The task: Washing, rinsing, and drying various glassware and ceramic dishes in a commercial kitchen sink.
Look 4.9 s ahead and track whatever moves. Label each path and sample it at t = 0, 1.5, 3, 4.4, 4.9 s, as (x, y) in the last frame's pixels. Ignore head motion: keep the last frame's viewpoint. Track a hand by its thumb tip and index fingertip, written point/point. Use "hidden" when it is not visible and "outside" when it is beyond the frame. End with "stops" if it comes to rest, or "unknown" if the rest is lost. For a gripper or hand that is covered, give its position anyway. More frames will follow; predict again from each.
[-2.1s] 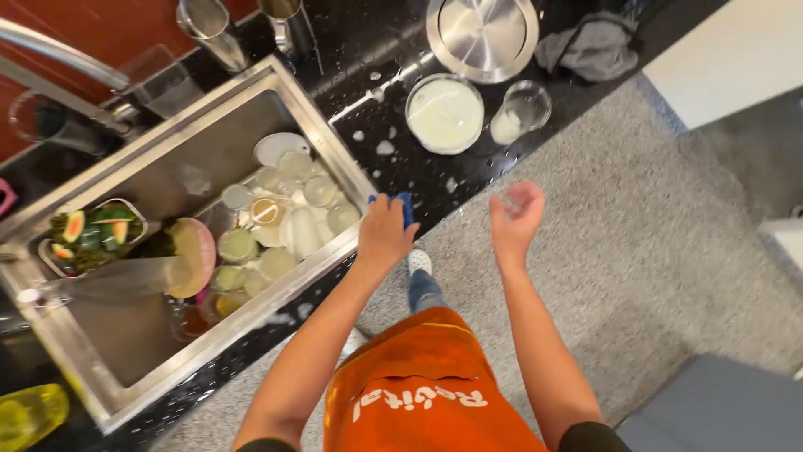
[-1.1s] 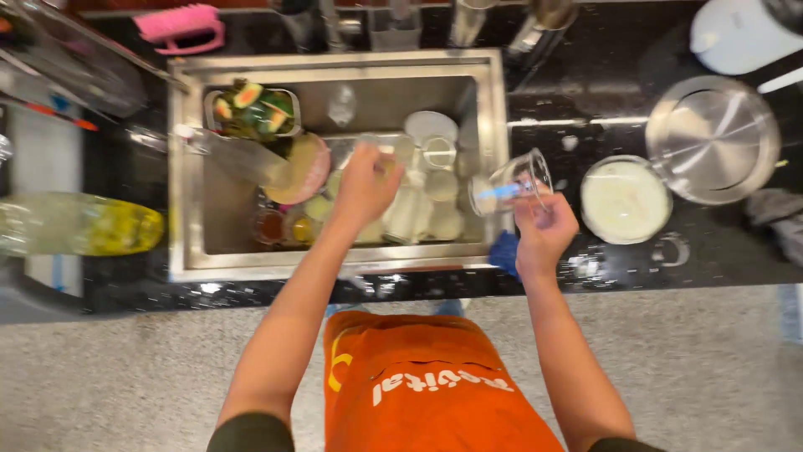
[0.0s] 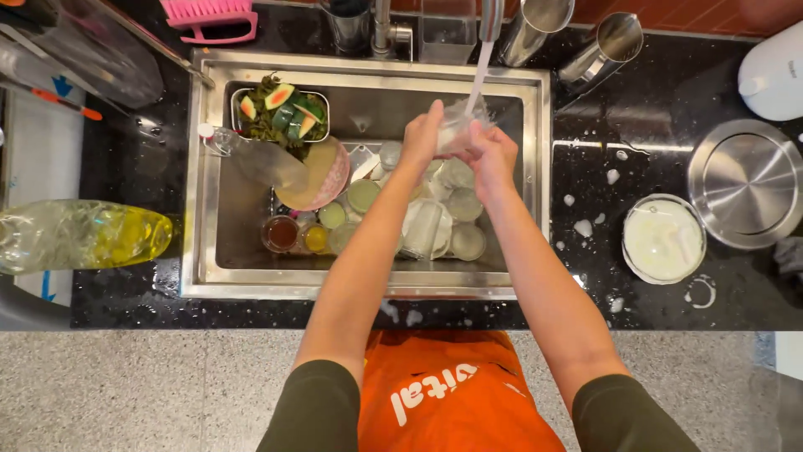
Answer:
clear glass cup: (459, 129) (451, 134) (429, 130) (444, 143) (462, 150)
left hand: (437, 109)/(447, 120) (421, 124)/(436, 131) (405, 118)/(423, 140) (448, 126)/(421, 100) (459, 136)/(462, 121)
right hand: (475, 128)/(477, 142) (458, 133)/(454, 138) (440, 132)/(434, 138) (459, 139)/(444, 141) (485, 163)/(475, 163)

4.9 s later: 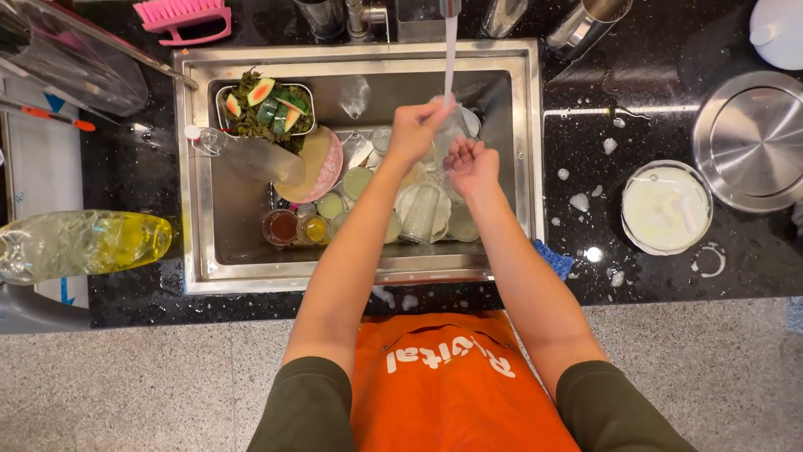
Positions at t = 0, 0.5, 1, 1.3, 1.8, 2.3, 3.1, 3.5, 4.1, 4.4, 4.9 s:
clear glass cup: (450, 128) (456, 166) (460, 177) (453, 180) (437, 206) outside outside outside outside outside outside
left hand: (445, 114)/(447, 98) (425, 80)/(427, 78) (407, 37)/(410, 50) (411, 12)/(410, 16) (398, 213)/(386, 194) (272, 441)/(259, 398) outside outside outside (11, 378)/outside outside
right hand: (478, 140)/(467, 141) (478, 162)/(475, 171) (480, 167)/(479, 181) (474, 170)/(473, 184) (467, 189)/(465, 202) (301, 374)/(302, 385) outside outside outside outside outside

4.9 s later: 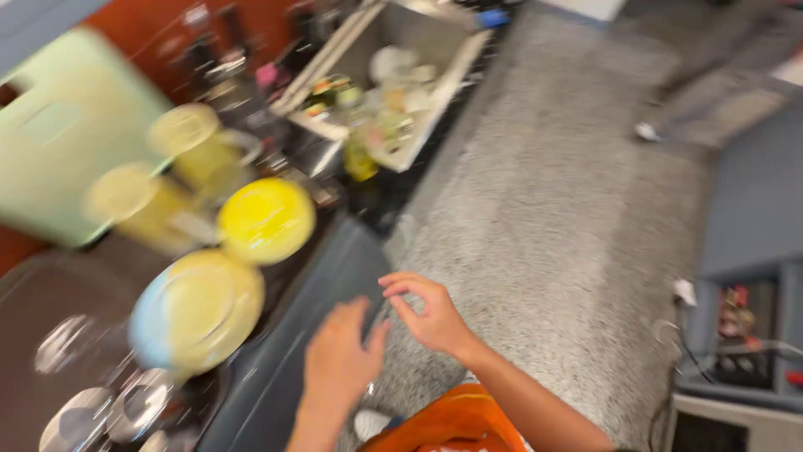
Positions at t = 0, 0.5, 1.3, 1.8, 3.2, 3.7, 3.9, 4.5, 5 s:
glass lid with white handle: (417, 6) (417, 6) (417, 6) (417, 6) (417, 6) (417, 6) (417, 6) (417, 6) (442, 90)
left hand: (385, 327)/(363, 301) (567, 325)/(553, 300) (577, 236)/(571, 220) (580, 233)/(571, 221) (586, 243)/(576, 231) (566, 187)/(555, 179) (563, 167)/(551, 161) (543, 105)/(529, 108) (499, 16)/(504, 6)
right hand: (394, 303)/(387, 297) (599, 301)/(594, 295) (591, 236)/(588, 230) (597, 227)/(591, 222) (612, 214)/(603, 202) (565, 175)/(557, 172) (557, 152)/(549, 154) (546, 78)/(539, 84) (572, 55)/(566, 61)

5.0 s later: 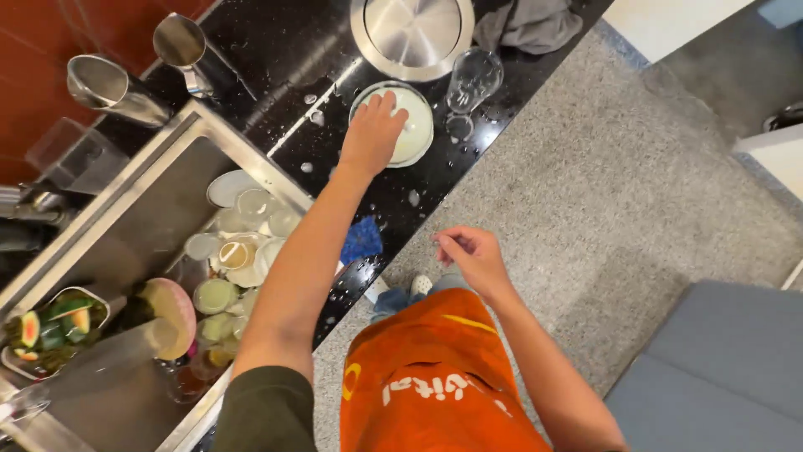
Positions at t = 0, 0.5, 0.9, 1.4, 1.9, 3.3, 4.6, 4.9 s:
glass lid with white handle: (393, 123) (311, 140) (114, 308) outside outside outside outside outside
metal faucet handle: (48, 202) (48, 202) (48, 202) (48, 202) outside outside stops
left hand: (389, 130)/(400, 118) (316, 148)/(316, 134) (167, 277)/(164, 269) outside outside (8, 338)/outside outside/(9, 301) outside/(8, 275)
right hand: (443, 242)/(436, 243) (389, 207)/(383, 211) (221, 242)/(214, 243) (88, 295)/(90, 291) (93, 260)/(92, 256) (71, 252)/(70, 256) outside/(36, 256) (16, 246)/(6, 240)

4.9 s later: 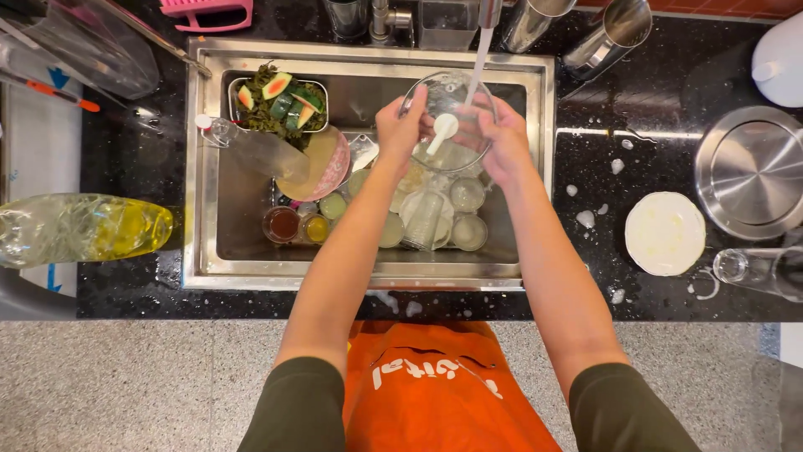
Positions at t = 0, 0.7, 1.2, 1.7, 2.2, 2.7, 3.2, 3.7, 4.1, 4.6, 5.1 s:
glass lid with white handle: (447, 122) (449, 128) (458, 136) (470, 123) (458, 122) (446, 115) (465, 122) (450, 131) (457, 109) (452, 148) (468, 166)
left hand: (422, 91)/(426, 112) (450, 125)/(447, 119) (440, 151)/(453, 131) (447, 115)/(447, 100) (424, 117)/(425, 100) (418, 129)/(415, 122) (432, 122)/(440, 111) (412, 172)/(425, 132) (424, 92)/(431, 105) (430, 152)/(434, 150) (435, 85)/(433, 83)
right hand: (479, 109)/(473, 96) (489, 98)/(476, 111) (508, 106)/(462, 116) (493, 119)/(488, 113) (496, 102)/(485, 111) (479, 111)/(473, 101) (503, 121)/(469, 130) (484, 117)/(468, 110) (490, 111)/(488, 107) (492, 122)/(473, 139) (489, 164)/(475, 149)

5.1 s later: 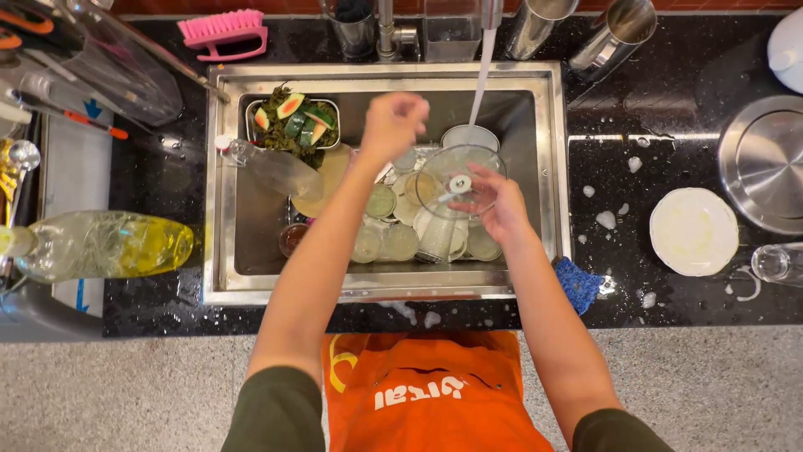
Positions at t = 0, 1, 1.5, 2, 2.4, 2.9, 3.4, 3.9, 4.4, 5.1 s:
glass lid with white handle: (460, 182) (474, 197) (410, 265) outside outside outside outside outside outside outside
left hand: (425, 107)/(424, 105) (403, 43)/(404, 54) (341, 320)/(345, 319) outside outside outside outside outside outside outside
right hand: (480, 179)/(467, 166) (499, 198)/(484, 173) (436, 268)/(408, 241) outside outside outside outside outside outside outside

